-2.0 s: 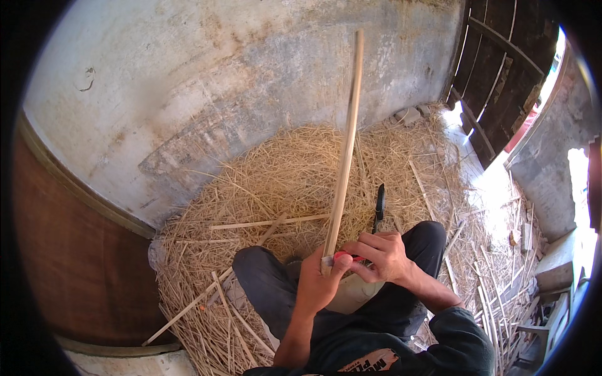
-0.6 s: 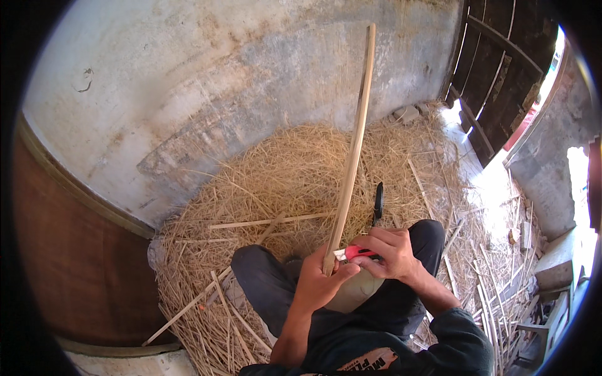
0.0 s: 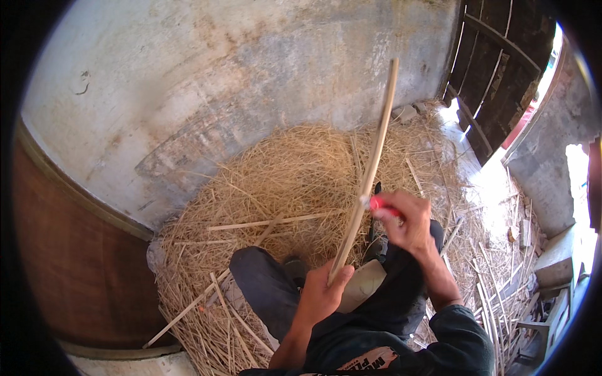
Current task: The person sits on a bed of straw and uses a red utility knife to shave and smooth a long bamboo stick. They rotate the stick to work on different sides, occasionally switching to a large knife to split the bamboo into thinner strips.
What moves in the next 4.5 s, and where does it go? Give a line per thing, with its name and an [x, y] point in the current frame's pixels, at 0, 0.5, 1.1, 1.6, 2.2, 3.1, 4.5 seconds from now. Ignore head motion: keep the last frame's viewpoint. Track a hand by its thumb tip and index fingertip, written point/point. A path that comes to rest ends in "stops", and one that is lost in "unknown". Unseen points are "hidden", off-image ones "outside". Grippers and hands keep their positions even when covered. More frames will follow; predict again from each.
long bamboo stick: [371, 175] [364, 211] [327, 182] [340, 158] [347, 156] [346, 176] [341, 163]
red utility knife: [381, 206] [413, 130] [384, 162] [348, 250] [351, 245] [373, 203] [346, 237]
left hand: [349, 268]/[347, 274] [336, 291]/[333, 298] [330, 265]/[323, 267] [350, 251]/[336, 250] [349, 251]/[336, 254] [337, 265]/[331, 266] [327, 258]/[322, 265]
right hand: [375, 210]/[377, 199] [408, 126]/[410, 123] [383, 168]/[383, 163] [344, 257]/[342, 240] [349, 248]/[349, 235] [368, 208]/[367, 197] [339, 247]/[342, 226]

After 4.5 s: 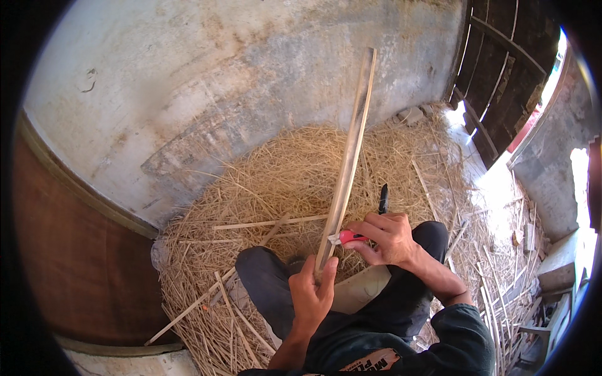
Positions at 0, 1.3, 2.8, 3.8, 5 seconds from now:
long bamboo stick: [350, 164] [368, 194] [360, 160] [355, 173] [350, 173]
red utility knife: [354, 238] [393, 175] [361, 236] [364, 225] [353, 249]
left hand: [334, 259]/[329, 266] [340, 276]/[335, 283] [347, 243]/[343, 241] [341, 256]/[336, 265] [345, 252]/[338, 257]
right hand: [346, 248]/[350, 227] [376, 178]/[372, 178] [357, 246]/[360, 228] [362, 227]/[366, 213] [348, 259]/[350, 241]

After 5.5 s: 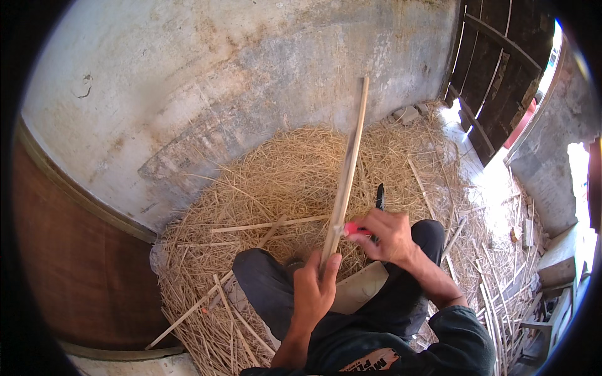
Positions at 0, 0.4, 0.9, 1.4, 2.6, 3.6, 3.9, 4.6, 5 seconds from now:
long bamboo stick: [346, 180] [352, 216] [337, 202] [337, 179] [338, 187] [365, 222] [337, 202] [358, 196] [348, 178]
red utility knife: [357, 230] [391, 146] [380, 174] [343, 250] [350, 245] [403, 147] [386, 175] [376, 194] [359, 235]
left hand: [337, 256]/[332, 267] [336, 284]/[329, 296] [319, 274]/[322, 293] [333, 254]/[335, 260] [330, 264]/[330, 275] [340, 292]/[335, 301] [320, 274]/[328, 293] [335, 263]/[346, 266] [333, 255]/[335, 251]
right hand: [351, 235]/[354, 222] [387, 145]/[388, 141] [376, 179]/[376, 172] [340, 259]/[340, 241] [345, 252]/[346, 237] [398, 151]/[398, 149] [380, 176]/[376, 173] [353, 207]/[351, 190] [351, 242]/[354, 226]

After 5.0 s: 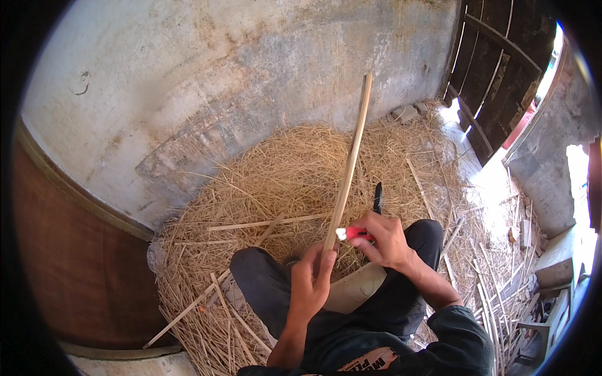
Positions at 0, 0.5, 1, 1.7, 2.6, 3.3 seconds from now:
long bamboo stick: [347, 177] [352, 176] [350, 192] [338, 205] [357, 197] [347, 183]
red utility knife: [357, 234] [352, 242] [366, 205] [387, 180] [381, 194] [345, 256]
left hand: [332, 254]/[334, 251] [337, 247]/[333, 244] [333, 263]/[329, 264] [322, 270]/[323, 270] [334, 266]/[332, 266] [332, 260]/[330, 259]
right hand: [349, 242]/[353, 225] [347, 250]/[350, 234] [362, 210]/[365, 197] [380, 184]/[381, 178] [376, 197]/[377, 190] [341, 262]/[343, 247]

